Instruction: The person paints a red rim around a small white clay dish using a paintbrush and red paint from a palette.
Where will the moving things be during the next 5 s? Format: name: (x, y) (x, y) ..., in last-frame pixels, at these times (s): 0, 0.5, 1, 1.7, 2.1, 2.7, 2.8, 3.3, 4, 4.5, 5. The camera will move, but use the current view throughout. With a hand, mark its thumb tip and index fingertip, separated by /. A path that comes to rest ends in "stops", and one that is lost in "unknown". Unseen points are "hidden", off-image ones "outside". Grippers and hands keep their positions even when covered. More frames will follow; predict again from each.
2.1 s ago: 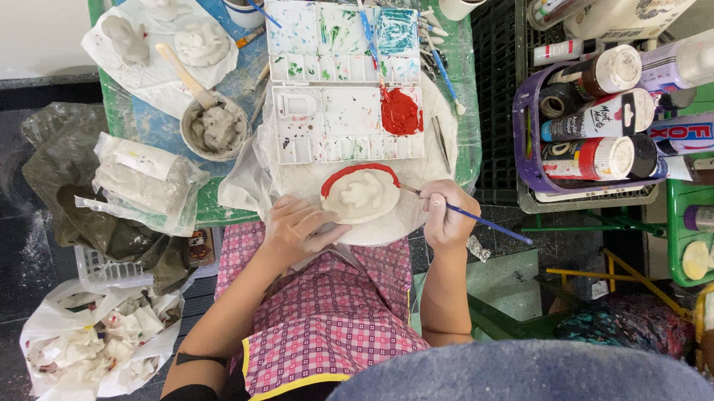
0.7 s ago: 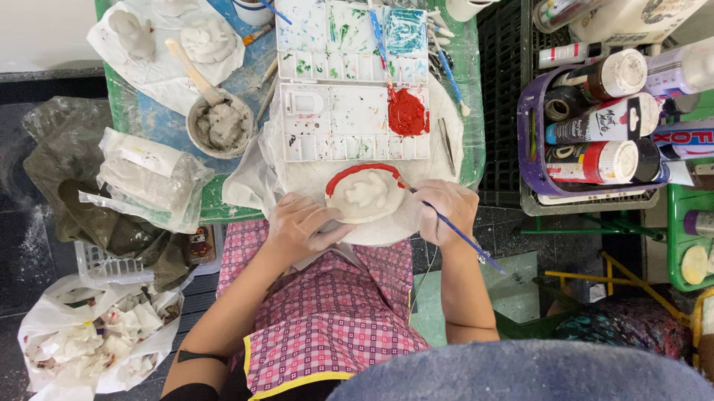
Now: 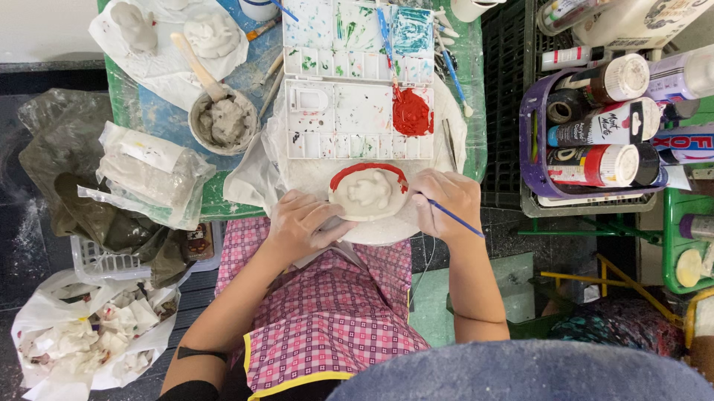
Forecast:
blue-handled paintbrush: (442, 209) (435, 193) (443, 184) (435, 193) (428, 194) (436, 198) (447, 186) (444, 190) (455, 186) (436, 208) (464, 208)
right hand: (412, 190)/(418, 191) (404, 182)/(413, 183) (409, 179)/(416, 180) (402, 180)/(412, 178) (396, 180)/(412, 177) (388, 185)/(411, 177) (393, 179)/(415, 176) (391, 175)/(410, 173) (417, 173)/(419, 169) (392, 183)/(401, 180) (430, 179)/(433, 179)

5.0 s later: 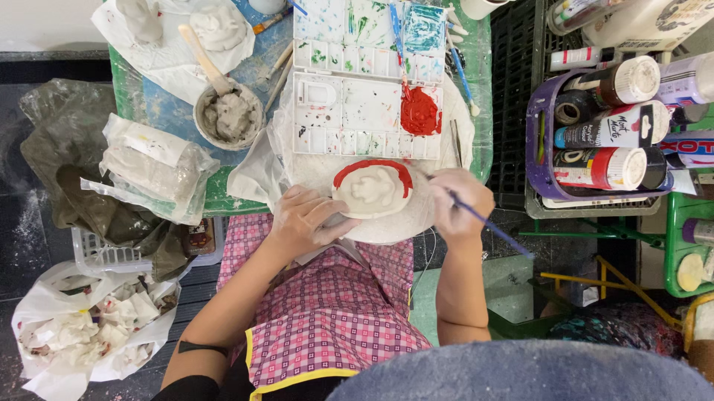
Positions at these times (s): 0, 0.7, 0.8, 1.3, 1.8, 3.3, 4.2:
blue-handled paintbrush: (469, 209) (482, 156) (483, 156) (455, 174) (435, 171) (428, 153) (447, 178)
white clay dish with red rim: (373, 188) (364, 187) (364, 188) (353, 185) (360, 189) (370, 192) (370, 191)
left hand: (355, 219)/(340, 211) (339, 218)/(329, 202) (337, 218)/(330, 204) (325, 217)/(322, 197) (332, 199)/(328, 188) (341, 206)/(339, 189) (340, 204)/(339, 187)
right hand: (435, 179)/(437, 180) (462, 136)/(458, 136) (461, 136)/(458, 136) (443, 163)/(436, 161) (411, 163)/(410, 162) (406, 146)/(399, 150) (424, 166)/(414, 166)

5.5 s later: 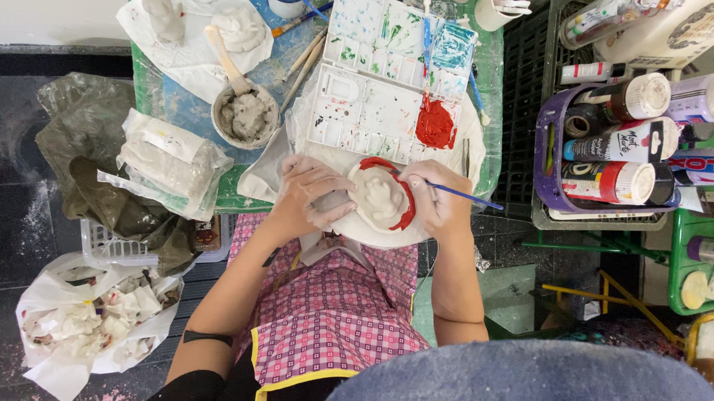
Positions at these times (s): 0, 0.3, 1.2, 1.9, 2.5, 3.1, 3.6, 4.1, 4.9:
blue-handled paintbrush: (448, 190) (452, 193) (449, 194) (444, 210) (453, 211) (465, 197) (453, 204) (455, 197) (507, 177)
right hand: (415, 176)/(409, 174) (414, 177)/(411, 177) (424, 180)/(420, 182) (419, 196)/(425, 199) (416, 190)/(420, 189) (431, 177)/(430, 178) (424, 185)/(428, 187) (420, 177)/(420, 177) (488, 162)/(486, 157)

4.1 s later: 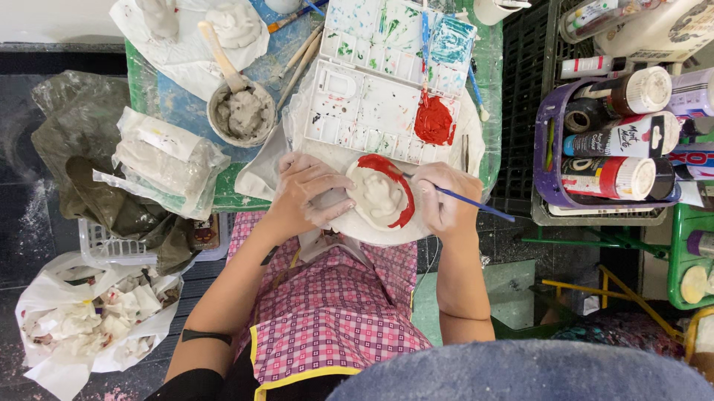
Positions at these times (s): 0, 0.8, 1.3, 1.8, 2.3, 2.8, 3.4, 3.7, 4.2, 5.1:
blue-handled paintbrush: (454, 195) (506, 175) (483, 167) (502, 183) (430, 183) (439, 178) (442, 177) (451, 168) (445, 173) (444, 184)
white clay dish with red rim: (379, 193) (380, 192) (378, 192) (367, 198) (373, 202) (365, 201) stops
left hand: (350, 204)/(348, 189) (351, 205)/(348, 189) (349, 205)/(346, 188) (347, 202)/(343, 178) (346, 222)/(336, 179) (338, 216)/(327, 180) (337, 218)/(324, 185) stops
right hand: (418, 175)/(418, 175) (487, 160)/(485, 154) (469, 153)/(463, 148) (478, 162)/(484, 157) (405, 176)/(411, 169) (408, 172)/(410, 166) (405, 173)/(405, 169) (418, 165)/(419, 159) (416, 168)/(418, 164) (414, 171)/(419, 165)

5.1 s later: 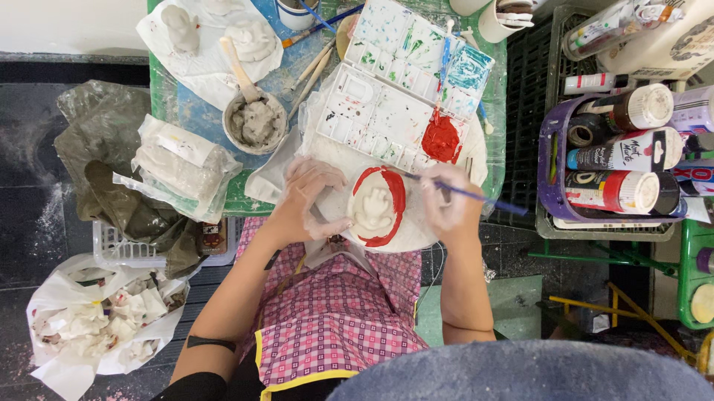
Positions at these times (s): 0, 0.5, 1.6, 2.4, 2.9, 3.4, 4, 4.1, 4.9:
blue-handled paintbrush: (456, 190) (442, 210) (447, 200) (440, 216) (447, 204) (504, 193) (503, 178) (509, 177) (445, 189)
right hand: (427, 177)/(431, 171) (416, 192)/(419, 188) (422, 190)/(421, 183) (404, 193)/(407, 189) (419, 186)/(418, 182) (476, 174)/(475, 168) (485, 162)/(477, 160) (491, 162)/(484, 159) (411, 175)/(408, 180)

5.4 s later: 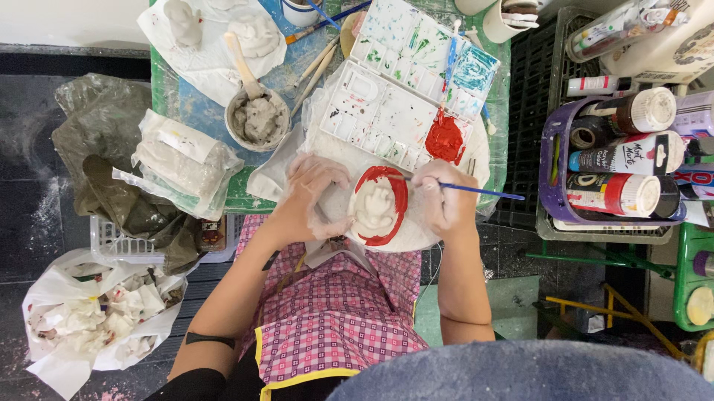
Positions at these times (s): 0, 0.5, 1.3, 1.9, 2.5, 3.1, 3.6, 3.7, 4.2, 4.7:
blue-handled paintbrush: (460, 187) (470, 167) (475, 177) (460, 190) (453, 192) (453, 195) (458, 191) (467, 193) (462, 202) (455, 214)
right hand: (427, 174)/(418, 179) (441, 160)/(433, 165) (445, 165)/(436, 168) (432, 173)/(430, 173) (427, 179)/(420, 180) (420, 181)/(415, 181) (431, 179)/(424, 181) (437, 180)/(429, 183) (437, 187)/(428, 184) (431, 197)/(427, 198)

